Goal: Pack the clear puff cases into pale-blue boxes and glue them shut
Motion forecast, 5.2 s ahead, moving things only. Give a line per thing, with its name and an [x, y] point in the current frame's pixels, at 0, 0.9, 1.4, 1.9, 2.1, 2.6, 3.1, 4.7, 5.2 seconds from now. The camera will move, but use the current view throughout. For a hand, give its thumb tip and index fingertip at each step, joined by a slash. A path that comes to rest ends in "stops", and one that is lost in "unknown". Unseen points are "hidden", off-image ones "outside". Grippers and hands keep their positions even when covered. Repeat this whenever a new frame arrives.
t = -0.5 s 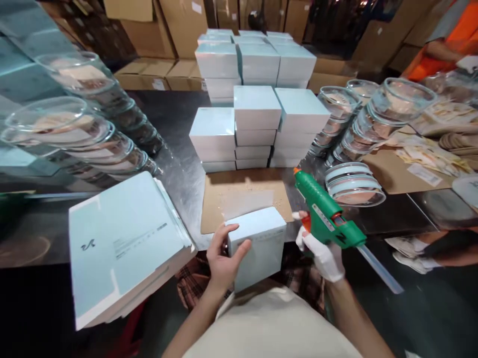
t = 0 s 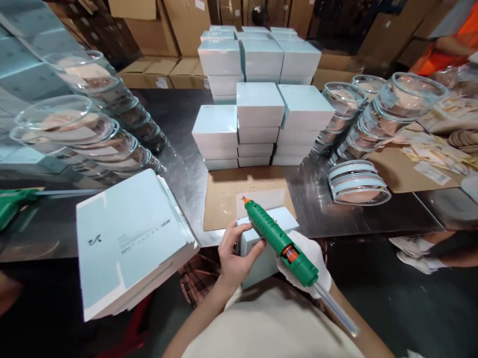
green hot glue gun: [282, 244] [289, 198] [289, 198] [289, 198] [289, 198] [289, 198] [289, 198] [289, 198] [294, 202]
pale-blue cardboard box: [261, 251] [270, 248] [263, 255] [249, 240] [229, 207] [210, 103] [211, 107] stops
pale-blue cardboard box: [131, 239] [131, 239] [131, 239] [131, 239] [131, 239] [131, 239] [211, 207] [273, 253] [255, 251]
left hand: [259, 240]/[250, 228] [255, 243]/[243, 232] [247, 236]/[244, 234] [220, 214]/[219, 213] [163, 207]/[165, 191] [106, 233]/[60, 247] [183, 257]/[178, 239] unknown
right hand: [278, 250]/[285, 253] [284, 212]/[279, 204] [281, 245]/[269, 232] [267, 262]/[268, 233] [252, 243]/[246, 245] [208, 110]/[201, 103] [274, 215]/[280, 191] [297, 236]/[301, 222] [295, 217]/[301, 220]

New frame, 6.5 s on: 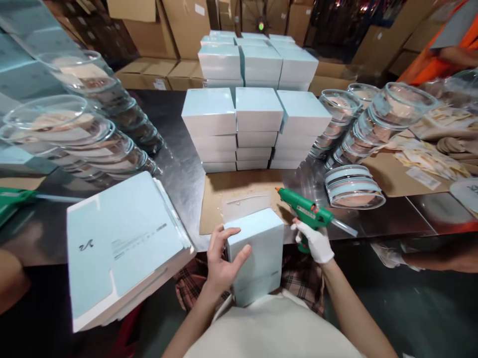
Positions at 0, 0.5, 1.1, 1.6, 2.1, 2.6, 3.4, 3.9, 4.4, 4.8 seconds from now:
green hot glue gun: [305, 210] [295, 205] [295, 205] [295, 205] [295, 205] [295, 205] [295, 205] [295, 205] [295, 205] [302, 204]
pale-blue cardboard box: [255, 255] [264, 260] [256, 260] [268, 222] hidden hidden [266, 228] [263, 226] [262, 233] [257, 241]
clear round puff cases: [356, 194] [356, 194] [356, 194] [356, 194] [350, 196] [348, 198] [319, 176] [264, 222] hidden hidden
left hand: [245, 244]/[238, 233] [250, 251]/[239, 236] [237, 246]/[232, 241] unknown
right hand: [295, 218]/[293, 224] [280, 218]/[273, 208] [286, 251]/[280, 225] [294, 249]/[291, 252] [356, 201]/[356, 185] [344, 204]/[354, 188] [356, 193]/[351, 142] [294, 254]/[283, 223] [301, 221]/[305, 227] [298, 217]/[301, 220]

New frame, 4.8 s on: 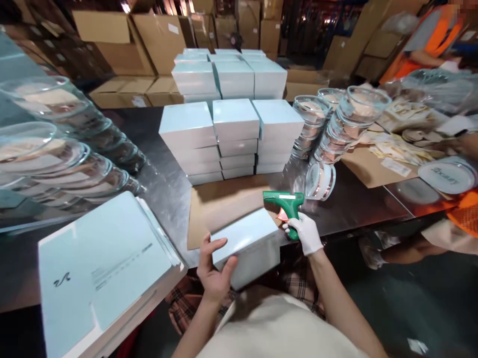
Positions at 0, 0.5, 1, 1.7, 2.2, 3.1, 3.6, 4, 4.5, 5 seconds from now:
green hot glue gun: [286, 203] [293, 255] [292, 239] [278, 203] stops
pale-blue cardboard box: [247, 245] [256, 254] [254, 254] [257, 256] [251, 260] [290, 88] [282, 94] stops
pale-blue cardboard box: [101, 268] [101, 268] [101, 268] [101, 268] [101, 268] [101, 268] [164, 267] [203, 267] [242, 266] [239, 293]
left hand: [234, 250]/[226, 240] [249, 241]/[243, 233] [247, 247]/[240, 239] [239, 249]/[232, 242] [235, 245]/[232, 244] [234, 261]/[221, 230] unknown
right hand: [286, 216]/[289, 218] [282, 258]/[285, 253] [287, 250]/[294, 251] [272, 214]/[266, 206] [268, 246]/[256, 237] [299, 125]/[310, 99] [286, 118]/[292, 90] [292, 166]/[296, 143] [276, 240]/[272, 234] [281, 282]/[262, 288]

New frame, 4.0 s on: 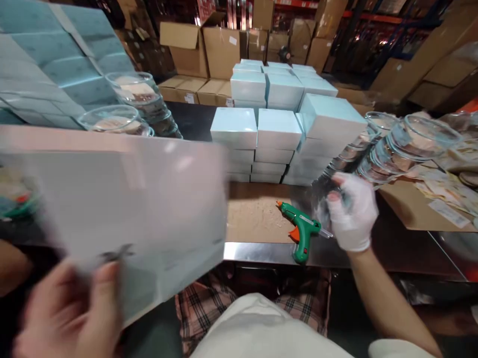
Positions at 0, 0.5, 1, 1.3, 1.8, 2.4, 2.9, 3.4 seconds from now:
green hot glue gun: [301, 223] [301, 223] [301, 223] [301, 223] [301, 223] [311, 220] [302, 276] [316, 249]
pale-blue cardboard box: [217, 269] [251, 279] [242, 306] [266, 268] [275, 276] [259, 279] [266, 276] [262, 275]
right hand: [328, 191]/[338, 168] [296, 263]/[291, 255] [295, 312]/[269, 310] [292, 289]/[302, 244] [309, 260]/[315, 248] [305, 238]/[308, 239] [291, 284]/[297, 284] [305, 261]/[310, 262]

